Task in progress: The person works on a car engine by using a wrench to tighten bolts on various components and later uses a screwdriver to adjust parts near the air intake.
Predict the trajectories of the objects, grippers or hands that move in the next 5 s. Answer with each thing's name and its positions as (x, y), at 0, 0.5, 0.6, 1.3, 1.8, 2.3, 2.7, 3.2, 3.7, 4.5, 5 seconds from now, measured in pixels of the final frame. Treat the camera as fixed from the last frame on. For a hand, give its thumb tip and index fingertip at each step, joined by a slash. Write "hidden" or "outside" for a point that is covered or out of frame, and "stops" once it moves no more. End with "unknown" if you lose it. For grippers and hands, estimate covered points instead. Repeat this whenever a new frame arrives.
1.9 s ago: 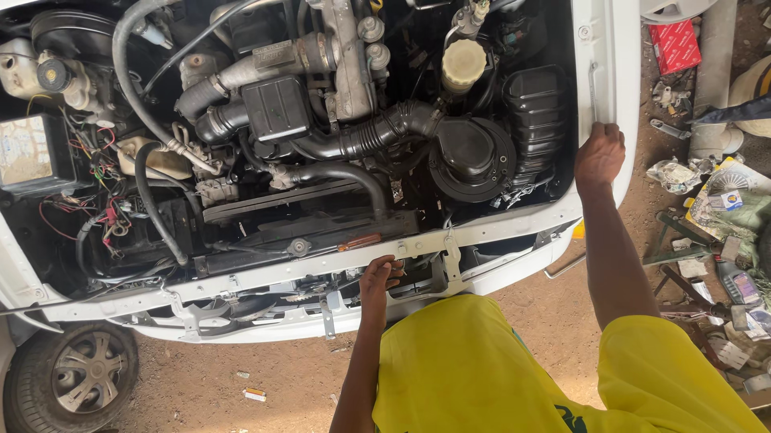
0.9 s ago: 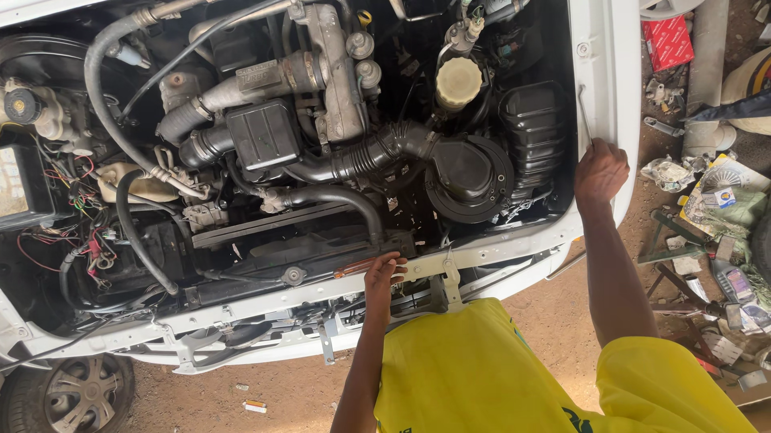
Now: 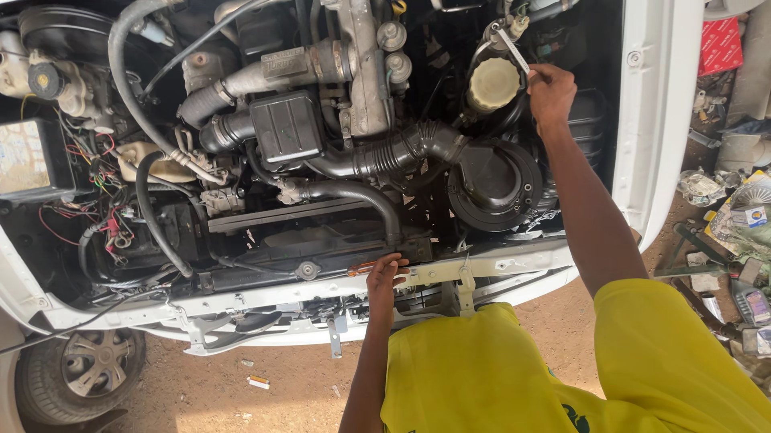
silver metal wrench: (514, 52) (517, 50) (518, 49) (502, 57) (515, 53) (513, 49) (504, 57) (520, 45) (490, 59) (481, 69) (488, 64)
left hand: (394, 262)/(400, 255) (400, 257)/(406, 251) (400, 257)/(406, 251) (415, 260)/(421, 255) (415, 262)/(420, 256) (409, 259)/(413, 254) (405, 257)/(409, 252) (411, 261)/(415, 256) (414, 258)/(418, 252) (417, 262)/(421, 255) (419, 262)/(422, 254)
right hand: (532, 72)/(527, 67) (541, 69)/(534, 71) (546, 65)/(538, 68) (511, 80)/(504, 94) (539, 72)/(536, 86) (536, 66)/(531, 83) (511, 90)/(504, 92) (542, 60)/(538, 78) (485, 84)/(477, 98) (479, 84)/(471, 103) (547, 70)/(547, 89)

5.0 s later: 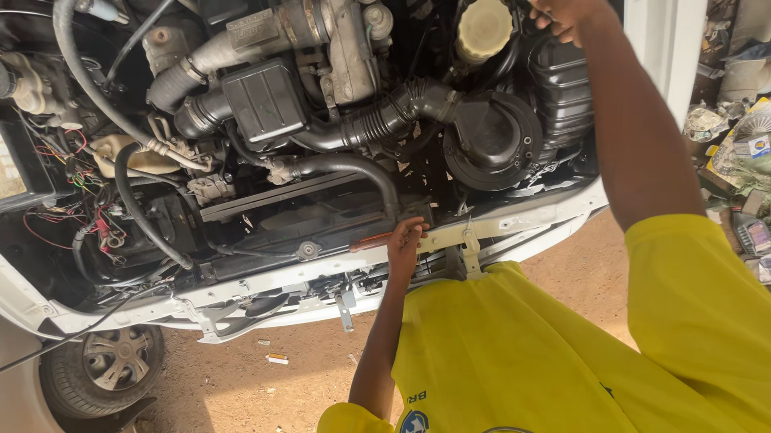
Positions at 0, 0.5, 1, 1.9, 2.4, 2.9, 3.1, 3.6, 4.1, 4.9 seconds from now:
silver metal wrench: (474, 2) outside outside outside outside outside (447, 9) (386, 90) (387, 90) (380, 115)
left hand: (419, 228)/(422, 219) (415, 227)/(419, 220) (425, 223)/(428, 216) (424, 224)/(427, 217) (421, 226)/(424, 219) (428, 223)/(430, 217) (428, 220)/(431, 213) (428, 216)/(431, 210) (424, 210)/(428, 204) (364, 125)/(354, 106)
right hand: (540, 1)/(542, 23) (489, 19)/(487, 40) (497, 18)/(498, 41) (503, 24)/(495, 24) (513, 8)/(517, 33) (502, 23)/(495, 34) (456, 40)/(450, 49) (411, 73)/(410, 71) (408, 73)/(412, 68) (400, 124)/(410, 125)

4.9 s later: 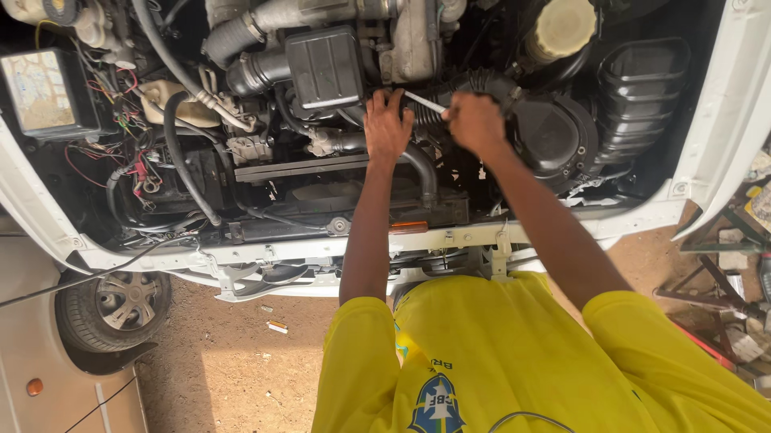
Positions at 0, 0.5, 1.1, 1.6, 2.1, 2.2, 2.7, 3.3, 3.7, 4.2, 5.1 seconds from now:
silver metal wrench: (425, 103) (432, 73) (432, 65) (427, 108) (428, 108) (419, 122) (437, 81) (433, 73) (414, 122) (425, 87) (424, 107)
right hand: (444, 115)/(454, 118) (454, 59)/(465, 52) (450, 45)/(460, 32) (452, 133)/(453, 128) (460, 135)/(461, 123) (441, 152)/(445, 142) (480, 76)/(476, 70) (469, 67)/(465, 61) (429, 149)/(429, 137) (451, 76)/(458, 83) (452, 139)/(451, 131)

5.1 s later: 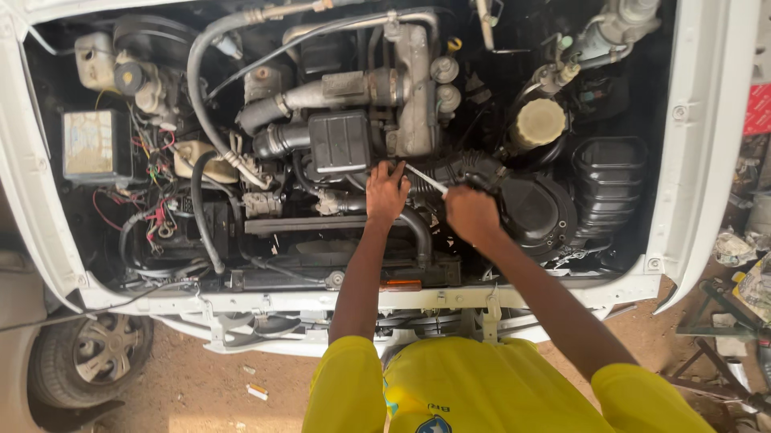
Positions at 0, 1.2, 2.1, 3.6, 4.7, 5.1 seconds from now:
silver metal wrench: (428, 179) (434, 170) (439, 151) (436, 156) (406, 66) (431, 88)
left hand: (405, 178)/(402, 161) (409, 179)/(404, 163) (412, 179)/(407, 163) (413, 166)/(408, 148) (435, 125)/(410, 99) (435, 128)/(410, 103)
right hand: (451, 207)/(450, 200) (466, 190)/(458, 182) (474, 149)/(468, 139) (474, 157)/(463, 151) (430, 51)/(422, 40) (471, 90)/(465, 87)

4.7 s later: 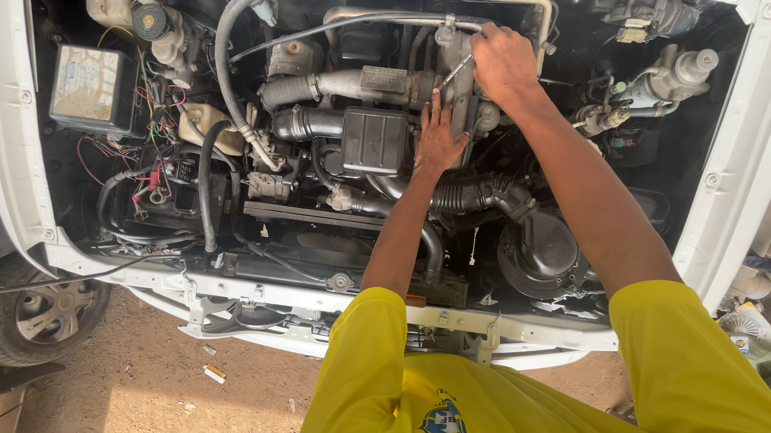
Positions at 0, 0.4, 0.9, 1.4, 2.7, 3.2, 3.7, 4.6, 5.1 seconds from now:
silver metal wrench: (457, 70) (472, 98) (484, 101) (493, 94) (453, 80) (472, 104) (455, 78) (454, 80) (472, 106)
left hand: (466, 137)/(446, 103) (465, 140)/(445, 108) (464, 113)/(465, 99) (478, 126)/(487, 138) (445, 138)/(443, 115) stops
right hand: (487, 60)/(482, 47) (514, 111)/(507, 106) (497, 95)/(499, 95) (485, 104)/(481, 101) (471, 64)/(481, 62) (499, 115)/(504, 117) (476, 59)/(483, 60) (474, 68)/(479, 66) (496, 119)/(504, 119)

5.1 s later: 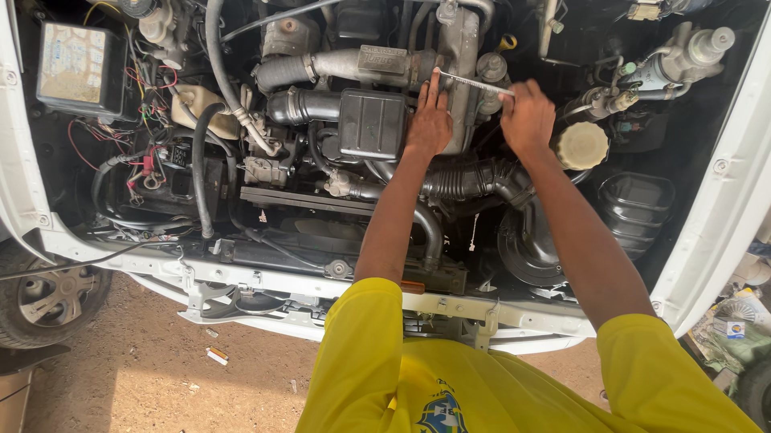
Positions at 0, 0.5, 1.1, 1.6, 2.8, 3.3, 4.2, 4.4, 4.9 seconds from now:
silver metal wrench: (473, 83) (469, 63) (452, 63) (442, 59) (443, 71) (451, 82) (447, 91) (446, 87) (452, 61)
left hand: (445, 114)/(441, 92) (442, 116)/(439, 95) (440, 118)/(433, 96) (449, 118)/(435, 107) stops
right hand: (498, 96)/(507, 96) (501, 52)/(513, 55) (491, 63)/(491, 60) (477, 63)/(473, 49) (476, 76)/(482, 75) (491, 100)/(492, 98) (480, 117)/(484, 114) (476, 107)/(485, 108) (495, 52)/(502, 49)

